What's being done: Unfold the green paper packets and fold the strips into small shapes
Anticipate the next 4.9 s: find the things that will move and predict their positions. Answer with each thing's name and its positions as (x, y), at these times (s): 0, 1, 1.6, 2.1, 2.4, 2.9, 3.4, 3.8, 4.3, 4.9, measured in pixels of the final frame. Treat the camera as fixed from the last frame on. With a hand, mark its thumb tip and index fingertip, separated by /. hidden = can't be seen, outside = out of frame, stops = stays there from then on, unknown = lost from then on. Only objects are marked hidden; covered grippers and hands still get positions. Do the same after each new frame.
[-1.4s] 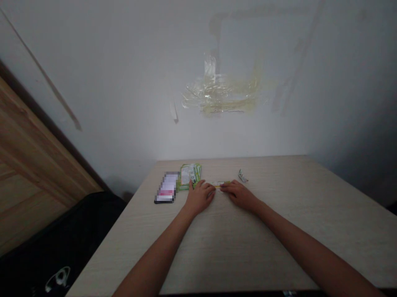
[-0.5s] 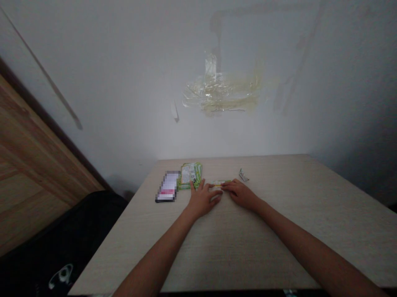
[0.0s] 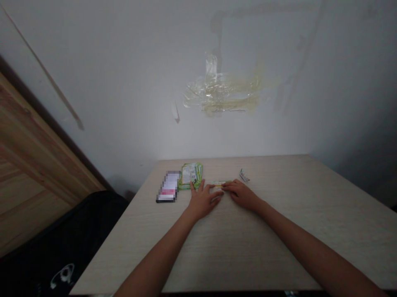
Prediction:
left hand: (220, 200)/(223, 193) (215, 193)/(217, 188) (212, 190)/(213, 185) (219, 196)/(220, 190) (218, 195)/(219, 189) (215, 191)/(216, 187) (212, 189)/(212, 185) (213, 191)/(213, 186) (215, 190)/(214, 187) (218, 194)/(218, 190)

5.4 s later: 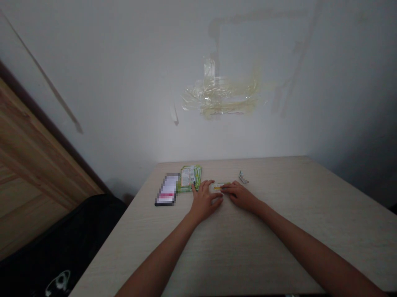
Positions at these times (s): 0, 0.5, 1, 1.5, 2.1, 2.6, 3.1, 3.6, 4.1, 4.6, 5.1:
small green and white folded paper: (218, 187) (218, 188) (218, 188) (217, 187) (218, 187) (218, 187) (219, 189) (220, 194) stops
left hand: (221, 200)/(222, 196) (221, 201)/(223, 196) (216, 194)/(217, 190) (211, 191)/(212, 187) (218, 200)/(220, 192) (218, 199)/(220, 192) (219, 199)/(220, 192) (218, 199)/(219, 196) (220, 200)/(219, 192) (214, 199)/(219, 192) (218, 201)/(221, 193)

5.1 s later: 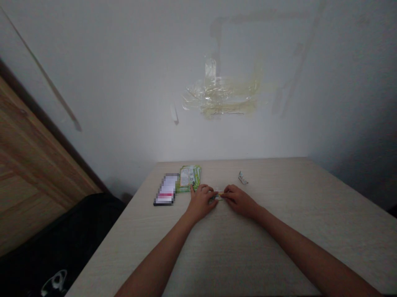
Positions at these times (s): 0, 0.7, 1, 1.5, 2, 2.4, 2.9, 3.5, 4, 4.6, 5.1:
left hand: (217, 201)/(219, 194) (217, 199)/(218, 198) (218, 199)/(218, 197) (217, 196)/(217, 196) (217, 193)/(216, 193) (217, 193)/(217, 191) (218, 194)/(219, 193) (217, 198)/(220, 194) stops
right hand: (226, 199)/(219, 198) (224, 200)/(220, 198) (224, 198)/(220, 198) (222, 194)/(222, 195) (223, 191)/(222, 193) (223, 191)/(223, 192) (224, 192)/(221, 192) (224, 195)/(219, 193) (224, 195)/(219, 193) (226, 197)/(221, 195) (225, 192)/(224, 191)

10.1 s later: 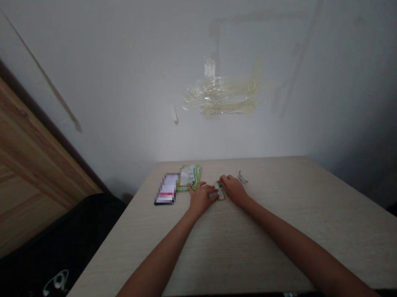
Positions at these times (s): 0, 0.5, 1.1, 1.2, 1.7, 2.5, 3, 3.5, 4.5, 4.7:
left hand: (219, 196)/(218, 191) (218, 196)/(218, 190) (217, 196)/(219, 190) (216, 195)/(219, 190) (216, 195)/(218, 190) (212, 192)/(213, 187) (216, 196)/(213, 190) (215, 198)/(215, 189) (211, 189)/(211, 179) (213, 189)/(214, 185)
right hand: (221, 182)/(221, 182) (223, 185)/(221, 184) (223, 191)/(221, 190) (224, 193)/(222, 193) (226, 200)/(222, 201) (222, 195)/(219, 191) (223, 194)/(219, 192) (225, 191)/(221, 183) (229, 186)/(229, 186) (226, 192)/(225, 191)

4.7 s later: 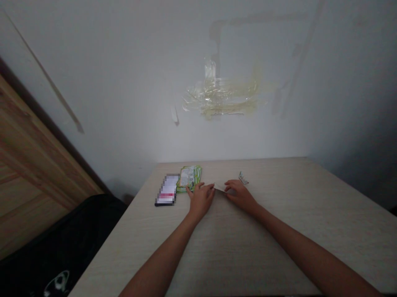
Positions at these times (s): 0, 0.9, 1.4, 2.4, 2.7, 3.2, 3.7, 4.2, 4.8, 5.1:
left hand: (214, 190)/(215, 186) (217, 196)/(219, 192) (221, 199)/(221, 191) (218, 200)/(222, 193) (218, 200)/(222, 193) (218, 199)/(221, 193) (218, 199)/(221, 192) stops

